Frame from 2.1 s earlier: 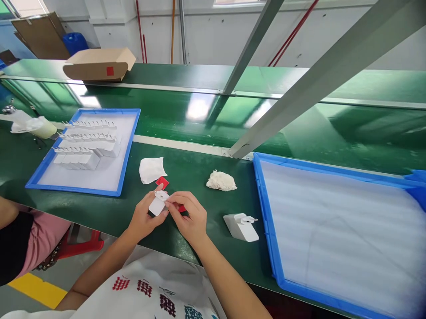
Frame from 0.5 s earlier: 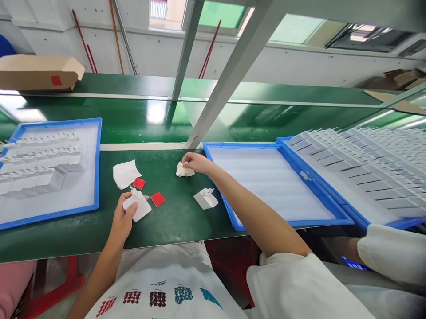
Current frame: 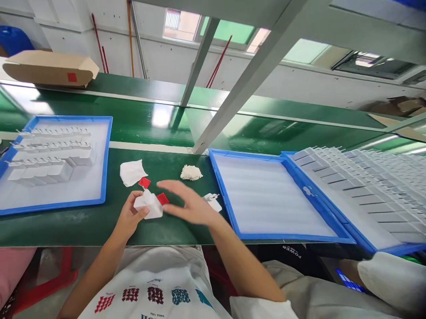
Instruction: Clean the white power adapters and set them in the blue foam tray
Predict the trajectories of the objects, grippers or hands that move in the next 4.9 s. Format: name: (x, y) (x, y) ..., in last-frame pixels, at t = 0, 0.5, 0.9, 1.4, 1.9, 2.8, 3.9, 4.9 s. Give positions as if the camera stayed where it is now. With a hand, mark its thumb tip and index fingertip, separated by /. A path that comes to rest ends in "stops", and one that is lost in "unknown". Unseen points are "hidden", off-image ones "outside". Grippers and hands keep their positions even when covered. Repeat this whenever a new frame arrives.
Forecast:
white power adapter: (149, 205) (141, 201) (149, 209) (153, 215) (154, 217) (156, 218) (154, 213) (152, 206)
left hand: (149, 207)/(144, 197) (143, 204)/(142, 183) (153, 224)/(151, 195) (155, 229)/(156, 199) (149, 215)/(161, 204) (151, 216)/(163, 204) (151, 212)/(157, 196) (160, 221)/(151, 191)
right hand: (165, 201)/(159, 184) (146, 212)/(144, 195) (151, 213)/(148, 210) (157, 213)/(157, 215) (175, 204)/(175, 208) (176, 191)/(178, 196) (188, 169)/(194, 169) (156, 219)/(154, 192)

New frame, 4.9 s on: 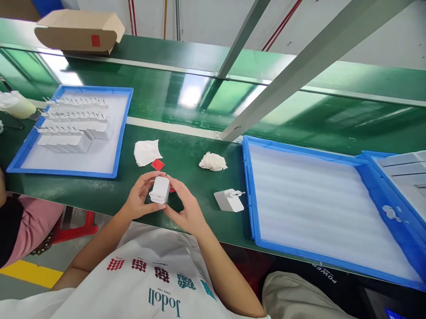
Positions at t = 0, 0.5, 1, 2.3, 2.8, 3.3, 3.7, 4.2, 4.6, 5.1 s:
white power adapter: (160, 190) (153, 194) (158, 202) (161, 202) (161, 202) (161, 202) (161, 201) (161, 199) (160, 201) (164, 206)
red square sanding pad: (172, 189) (170, 186) (172, 202) (173, 188) (175, 198) (171, 185) (179, 205) (172, 198) (179, 202) (170, 209)
left hand: (165, 206)/(160, 174) (162, 202)/(153, 182) (162, 203)/(160, 195) (166, 202)/(168, 194) (166, 203)/(167, 194) (166, 202)/(168, 194) (165, 204)/(167, 191) (163, 207)/(165, 182) (165, 209)/(157, 190) (162, 209)/(164, 197)
right hand: (163, 203)/(164, 176) (168, 187)/(171, 179) (175, 199)/(169, 196) (173, 194)/(169, 197) (175, 201)/(174, 203) (170, 188)/(169, 193) (179, 208)/(176, 209) (174, 199)/(169, 193) (180, 200)/(178, 200) (171, 209)/(168, 212)

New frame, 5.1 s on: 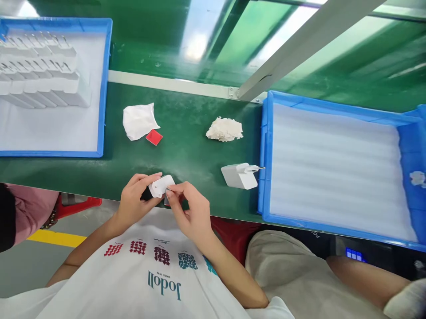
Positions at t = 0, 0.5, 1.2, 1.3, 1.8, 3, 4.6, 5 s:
white power adapter: (162, 186) (160, 184) (160, 184) (160, 184) (160, 188) (4, 136) outside outside
white power adapter: (240, 175) (240, 175) (240, 175) (240, 175) (240, 175) (240, 175) (233, 174) (190, 180)
red square sanding pad: (168, 196) (178, 181) (169, 177) (171, 170) (172, 173) (176, 166) (182, 161) (182, 161)
left hand: (160, 189)/(162, 177) (159, 189)/(161, 178) (159, 189)/(161, 178) (159, 188)/(160, 177) (161, 188)/(161, 177) (52, 140)/(52, 127) unknown
right hand: (170, 192)/(167, 195) (179, 179)/(176, 184) (170, 169)/(171, 174) (173, 165)/(174, 169) (173, 163)/(175, 166) (171, 163)/(171, 160) (233, 178)/(241, 169) (200, 187)/(200, 174)

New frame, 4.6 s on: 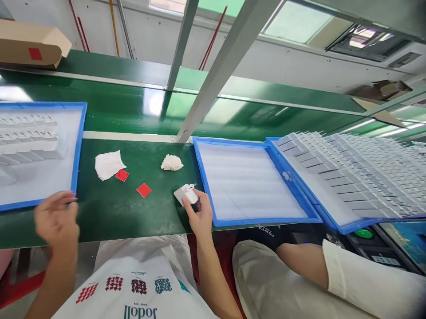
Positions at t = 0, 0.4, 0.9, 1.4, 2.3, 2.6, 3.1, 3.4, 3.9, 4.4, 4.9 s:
white power adapter: (186, 195) (152, 204) (144, 199) (145, 201) (136, 202) (135, 203) (137, 213) (135, 205) (132, 211) (131, 217) (130, 217)
right hand: (184, 197)/(188, 190) (156, 206)/(154, 195) (147, 203)/(147, 205) (150, 203)/(149, 205) (175, 170)/(175, 173) (173, 160)/(178, 160) (136, 230)/(132, 195) (131, 216)/(135, 191) (137, 208)/(133, 205) (139, 210)/(138, 213) (142, 207)/(140, 207)

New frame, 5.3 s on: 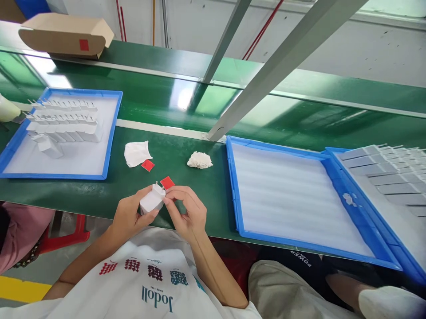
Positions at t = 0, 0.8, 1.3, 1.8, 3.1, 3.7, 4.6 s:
red square sanding pad: (167, 183) (167, 183) (167, 183) (168, 180) (164, 192) (161, 184) (167, 181)
left hand: (158, 205)/(156, 191) (149, 192)/(150, 191) (156, 197)/(151, 190) (158, 206)/(154, 193) (159, 203)/(160, 194) (159, 204)/(159, 194) (158, 206)/(157, 194)
right hand: (168, 197)/(164, 200) (206, 154)/(208, 158) (170, 178)/(175, 169) (170, 181)/(168, 180) (165, 197)/(161, 200) (165, 188)/(161, 189) (169, 183)/(166, 185)

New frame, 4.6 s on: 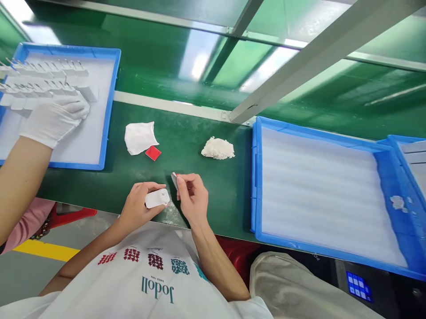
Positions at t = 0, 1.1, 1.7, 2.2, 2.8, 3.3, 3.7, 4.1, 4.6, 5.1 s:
white power adapter: (157, 198) (143, 197) (143, 194) (148, 202) (152, 204) (152, 201) (152, 201) (152, 201) (152, 202) (146, 202)
red square sanding pad: (175, 181) (173, 193) (182, 189) (175, 204) (162, 206) (160, 192) (166, 203) (162, 201) (162, 203) (172, 189)
left hand: (163, 202)/(161, 189) (150, 197)/(141, 188) (145, 204)/(143, 174) (151, 213)/(154, 190) (155, 208)/(158, 195) (153, 206)/(156, 195) (154, 206)/(156, 194) (153, 207)/(158, 195) (153, 207)/(157, 194) (149, 210)/(150, 193)
right hand: (177, 177)/(172, 179) (172, 195)/(169, 181) (179, 189)/(179, 182) (178, 198)/(172, 194) (163, 204)/(159, 206) (162, 191)/(160, 194) (168, 204)/(166, 207) (164, 201)/(162, 206) (166, 195)/(164, 198) (170, 189)/(172, 178)

